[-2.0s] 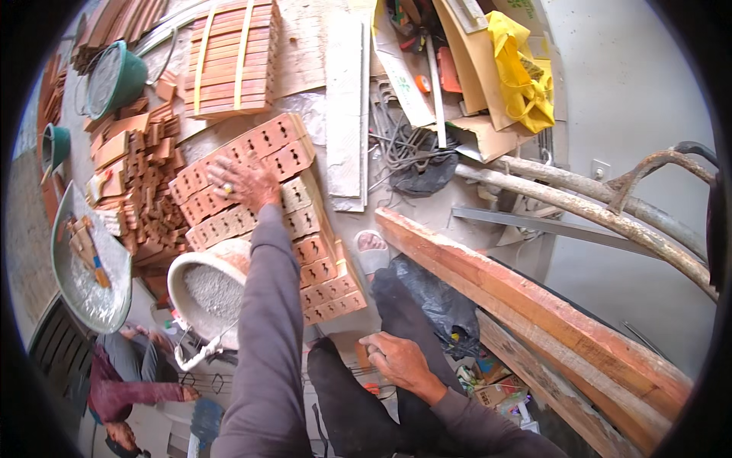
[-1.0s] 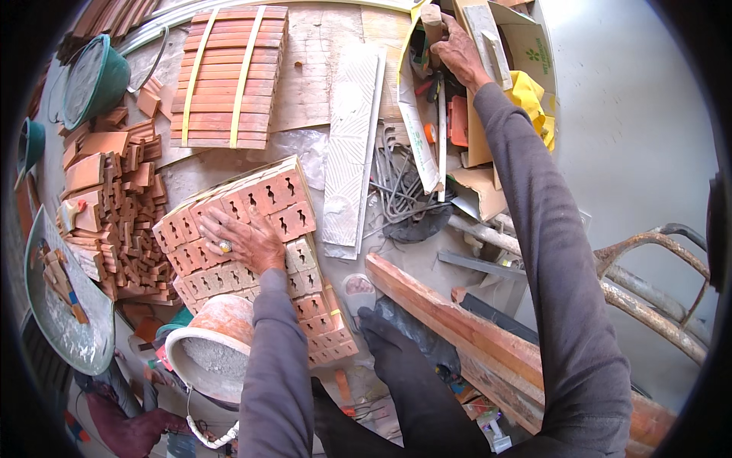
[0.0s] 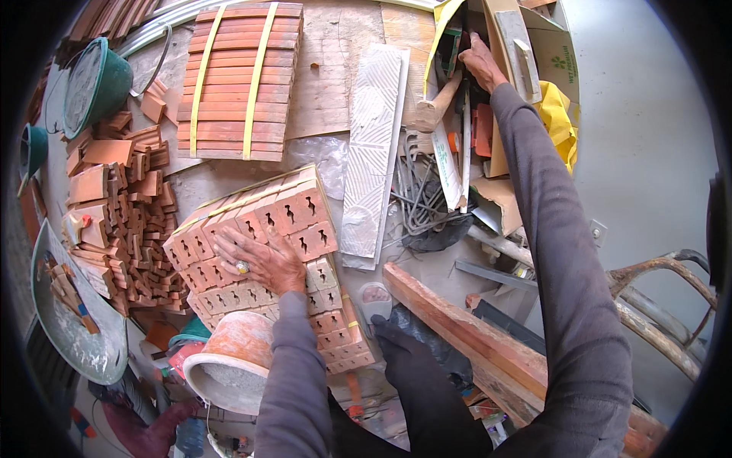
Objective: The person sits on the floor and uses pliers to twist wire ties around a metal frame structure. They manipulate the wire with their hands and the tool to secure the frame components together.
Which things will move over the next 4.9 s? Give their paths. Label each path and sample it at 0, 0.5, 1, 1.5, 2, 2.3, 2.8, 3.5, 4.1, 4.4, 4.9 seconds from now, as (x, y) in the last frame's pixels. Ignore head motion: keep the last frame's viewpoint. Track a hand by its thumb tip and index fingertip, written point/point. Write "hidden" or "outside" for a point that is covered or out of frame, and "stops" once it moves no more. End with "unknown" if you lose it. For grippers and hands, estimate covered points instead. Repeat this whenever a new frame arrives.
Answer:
red-handled pliers: hidden hidden (471, 96) (478, 105) (453, 215) (419, 293) (343, 407) outside outside outside outside
right hand: (459, 53)/(468, 36) (467, 66)/(467, 56) (496, 111)/(491, 107) (534, 125)/(527, 117) (546, 260)/(548, 245) (490, 331)/(492, 323) (402, 408)/(393, 410) outside outside outside outside

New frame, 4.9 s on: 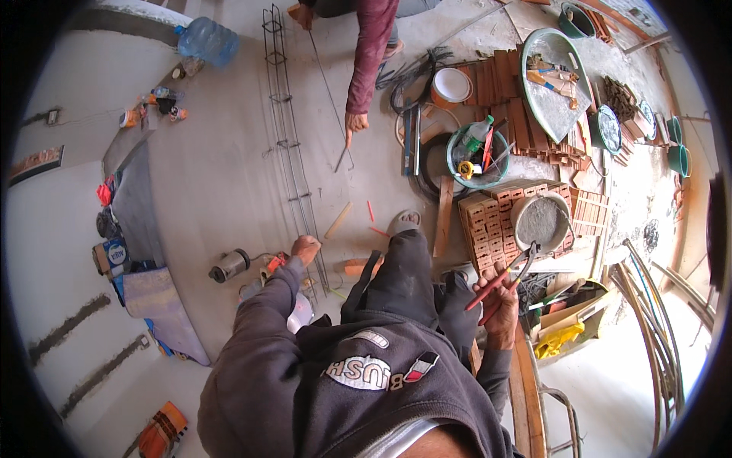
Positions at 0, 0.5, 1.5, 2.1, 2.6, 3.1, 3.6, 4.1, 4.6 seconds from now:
red-handled pliers: (510, 275) (502, 269) (487, 261) (481, 223) (476, 197) (514, 189) (454, 141) (406, 153) (363, 212)
left hand: (319, 243)/(317, 245) (318, 284)/(319, 285) (312, 297)/(314, 298) (322, 301)/(326, 301) (336, 323)/(340, 325) (381, 325)/(385, 327) (354, 328)/(360, 328) (371, 325)/(375, 323) (376, 273)/(374, 284)
right hand: (501, 288)/(498, 264) (491, 283)/(490, 262) (484, 262)/(476, 250) (478, 231)/(464, 219) (483, 197)/(470, 195) (524, 199)/(528, 204) (464, 146)/(473, 148) (426, 151)/(423, 150) (370, 219)/(366, 220)

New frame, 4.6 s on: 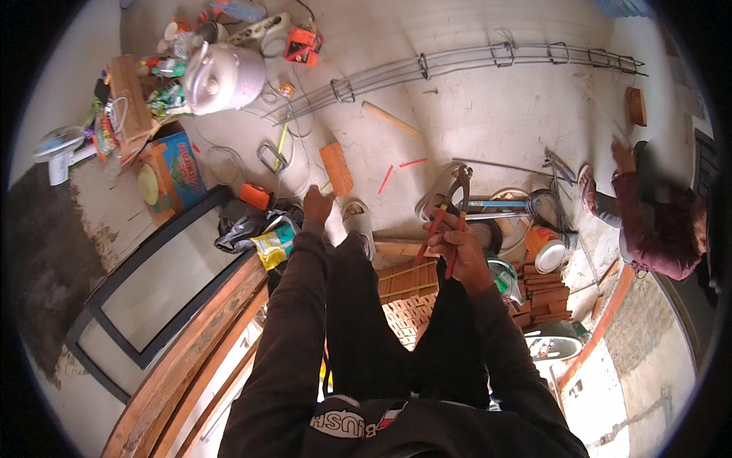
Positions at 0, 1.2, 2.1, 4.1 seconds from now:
red-handled pliers: (451, 214) (458, 192) (505, 186) (484, 265)
loose orange brick: (336, 168) (398, 144) (452, 123) (530, 128)
left hand: (336, 195)/(318, 193) (403, 149)/(379, 144) (458, 126)/(435, 119) (240, 241)/(245, 239)
right hand: (447, 235)/(435, 214) (449, 220)/(440, 196) (495, 204)/(486, 177) (476, 291)/(474, 294)

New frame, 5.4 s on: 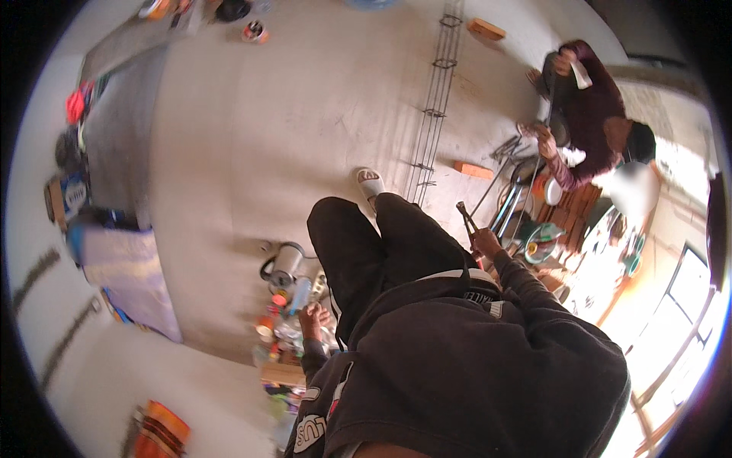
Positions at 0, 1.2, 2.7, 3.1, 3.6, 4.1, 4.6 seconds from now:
red-handled pliers: (470, 227) (409, 266) (388, 232) (396, 221) (414, 210) (433, 197) (434, 193)
long rebar cage frame: (435, 112) (435, 112) (407, 158) stops
left hand: (315, 304)/(315, 303) (406, 124)/(402, 119) (416, 158)/(425, 175) stops
right hand: (467, 237)/(468, 243) (401, 278)/(401, 282) (379, 238)/(380, 236) (386, 229)/(387, 228) (409, 223)/(411, 219) (435, 207)/(439, 206) (432, 203)/(446, 196)

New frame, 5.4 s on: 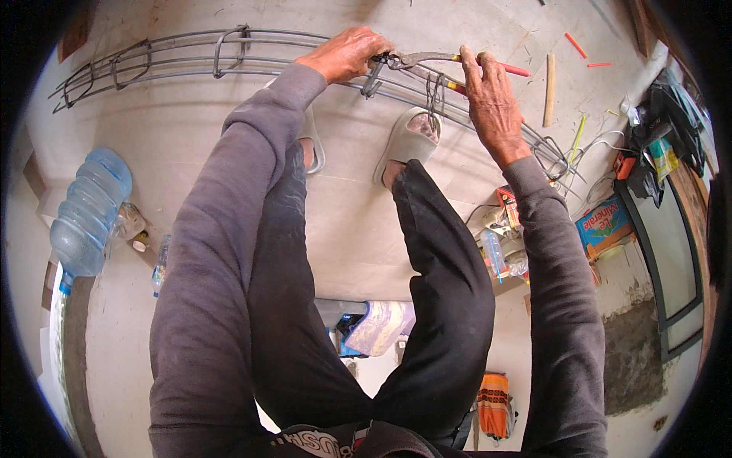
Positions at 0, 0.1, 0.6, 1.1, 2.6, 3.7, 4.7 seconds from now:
red-handled pliers: (441, 66) (442, 68) (442, 62) (434, 65) (435, 75) (435, 87) (453, 103)
bundle of tie wire: (436, 97) (436, 97) (411, 84) (419, 62) (440, 55) (451, 61) (481, 83)
left hand: (359, 56)/(390, 49) (360, 55)/(390, 48) (357, 56)/(388, 48) (371, 66)/(394, 54) (380, 67)/(396, 55) (373, 60)/(392, 53) (451, 96)/(464, 85)
right hand: (470, 81)/(467, 49) (469, 82)/(469, 56) (462, 66)/(476, 55) (459, 70)/(479, 58) (470, 91)/(472, 96) (467, 115)/(458, 119) (466, 110)/(474, 105)

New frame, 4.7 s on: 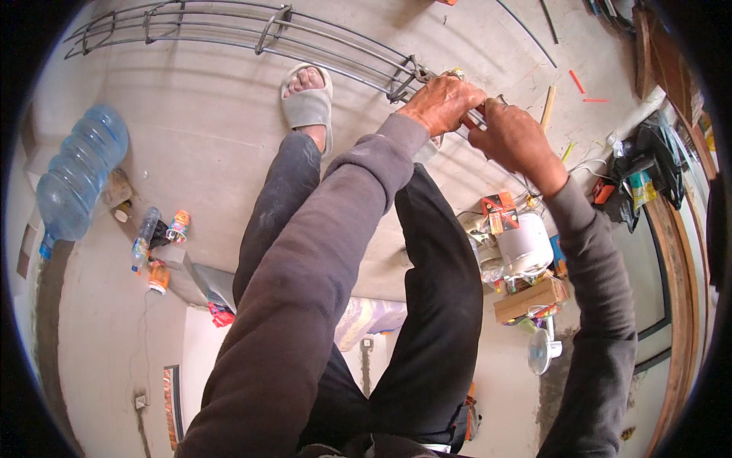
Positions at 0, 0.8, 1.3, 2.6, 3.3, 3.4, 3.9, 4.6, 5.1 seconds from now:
red-handled pliers: (469, 117) (458, 85) (458, 98) (422, 118) (447, 134) (452, 136) (467, 116) (449, 111) (438, 117)
bundle of tie wire: (492, 103) (485, 136) (446, 128) (398, 132) (442, 103) (448, 100) (478, 86) (477, 114) (469, 126)
left hand: (465, 111)/(478, 103) (399, 73)/(386, 63) (409, 62)/(408, 71) (408, 63)/(400, 68) (446, 116)/(453, 80) (456, 114)/(455, 91) (457, 105)/(457, 101) (402, 73)/(398, 69) (396, 66)/(405, 56)
right hand: (479, 125)/(486, 122) (501, 103)/(502, 99) (484, 130)/(475, 139) (409, 163)/(404, 152) (453, 139)/(423, 136) (459, 135)/(429, 140) (472, 126)/(478, 127) (460, 136)/(456, 147) (439, 143)/(428, 147)

